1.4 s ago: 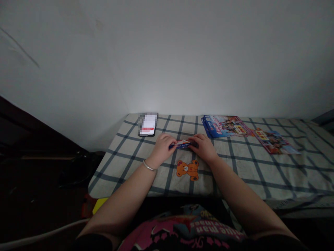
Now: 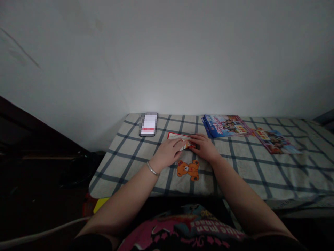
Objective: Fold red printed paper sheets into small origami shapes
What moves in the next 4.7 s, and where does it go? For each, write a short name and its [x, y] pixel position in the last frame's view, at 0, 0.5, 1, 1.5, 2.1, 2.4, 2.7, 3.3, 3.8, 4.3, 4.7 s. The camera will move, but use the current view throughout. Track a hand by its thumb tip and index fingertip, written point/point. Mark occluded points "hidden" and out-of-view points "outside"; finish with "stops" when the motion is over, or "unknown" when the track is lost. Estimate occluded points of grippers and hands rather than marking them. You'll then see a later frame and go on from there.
right hand: [190, 147]/[188, 141] [190, 147]/[188, 144] [190, 144]/[189, 144] [190, 143]/[190, 144] [190, 143]/[192, 140] [192, 142]/[193, 136] [191, 144]/[194, 133] [193, 143]/[194, 132] [194, 142]/[194, 133] stops

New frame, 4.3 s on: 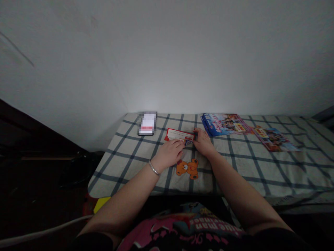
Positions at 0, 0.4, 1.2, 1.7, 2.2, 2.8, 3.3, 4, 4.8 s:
left hand: [183, 152]/[185, 147] [182, 152]/[185, 146] [181, 153]/[185, 146] [174, 147]/[177, 142] [174, 147]/[171, 133] [178, 151]/[176, 135] [178, 149]/[175, 134] [178, 149]/[183, 145] [177, 149]/[181, 139]
right hand: [195, 141]/[193, 132] [195, 140]/[193, 132] [191, 141]/[189, 135] [193, 141]/[189, 136] [187, 146]/[186, 142] [191, 146]/[187, 139] [194, 148]/[187, 136] [192, 144]/[187, 135] [188, 143]/[185, 142]

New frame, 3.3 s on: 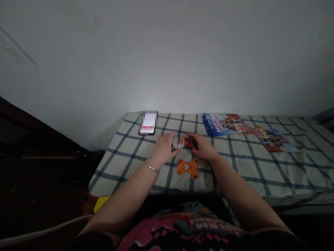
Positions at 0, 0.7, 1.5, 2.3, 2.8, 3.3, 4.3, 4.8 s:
left hand: [178, 149]/[176, 133] [178, 148]/[183, 145] [178, 149]/[182, 139] [179, 146]/[186, 139] [179, 144]/[180, 138] [176, 142]/[176, 141] [178, 145]/[182, 140] [178, 148]/[185, 140]
right hand: [194, 148]/[187, 136] [192, 144]/[187, 134] [188, 143]/[186, 141] [186, 147]/[185, 143] [188, 144]/[187, 143] [191, 140]/[189, 139] [185, 147]/[183, 140] [185, 148]/[182, 141]

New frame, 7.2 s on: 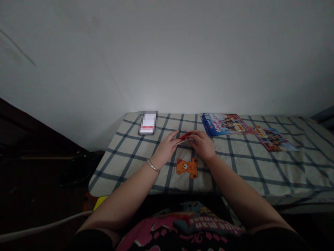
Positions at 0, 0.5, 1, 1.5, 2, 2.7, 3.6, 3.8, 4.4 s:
left hand: [176, 144]/[183, 140] [175, 144]/[184, 140] [177, 144]/[184, 141] [178, 142]/[181, 142] [179, 143]/[179, 143] [173, 140]/[173, 137] [182, 151]/[185, 144] stops

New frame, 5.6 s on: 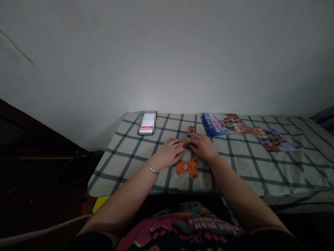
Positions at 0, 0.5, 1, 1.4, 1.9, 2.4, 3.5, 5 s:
folded red and blue printed paper: [189, 138] [189, 138] [189, 138] [189, 138] [189, 138] [189, 137] [189, 137] [179, 138]
left hand: [181, 155]/[185, 150] [181, 155]/[186, 147] [182, 156]/[187, 148] [183, 156]/[188, 147] [182, 154]/[187, 147] [180, 155]/[184, 150] [184, 154]/[186, 149] [176, 144]/[178, 133]
right hand: [190, 145]/[188, 145] [189, 143]/[189, 145] [189, 143]/[190, 143] [189, 143]/[189, 137] [190, 141]/[189, 133] [190, 142]/[189, 133] [195, 141]/[192, 132] [189, 145]/[187, 130]

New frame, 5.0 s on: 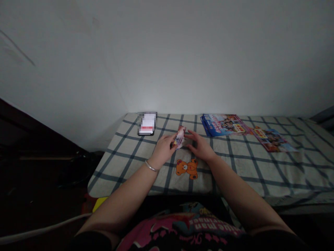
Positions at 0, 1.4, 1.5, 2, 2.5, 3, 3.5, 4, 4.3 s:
folded red and blue printed paper: [180, 138] [181, 142] [182, 144] [182, 142] [184, 140] stops
left hand: [176, 145]/[178, 133] [178, 146]/[179, 142] [179, 148]/[181, 144] [183, 155]/[182, 142] [179, 149]/[182, 145] stops
right hand: [189, 146]/[187, 130] [191, 144]/[188, 144] [190, 145]/[188, 145] [190, 144]/[187, 144] [189, 146]/[185, 144] [187, 148]/[183, 146] [185, 149]/[182, 148] [184, 153]/[182, 149] [183, 153]/[182, 147]

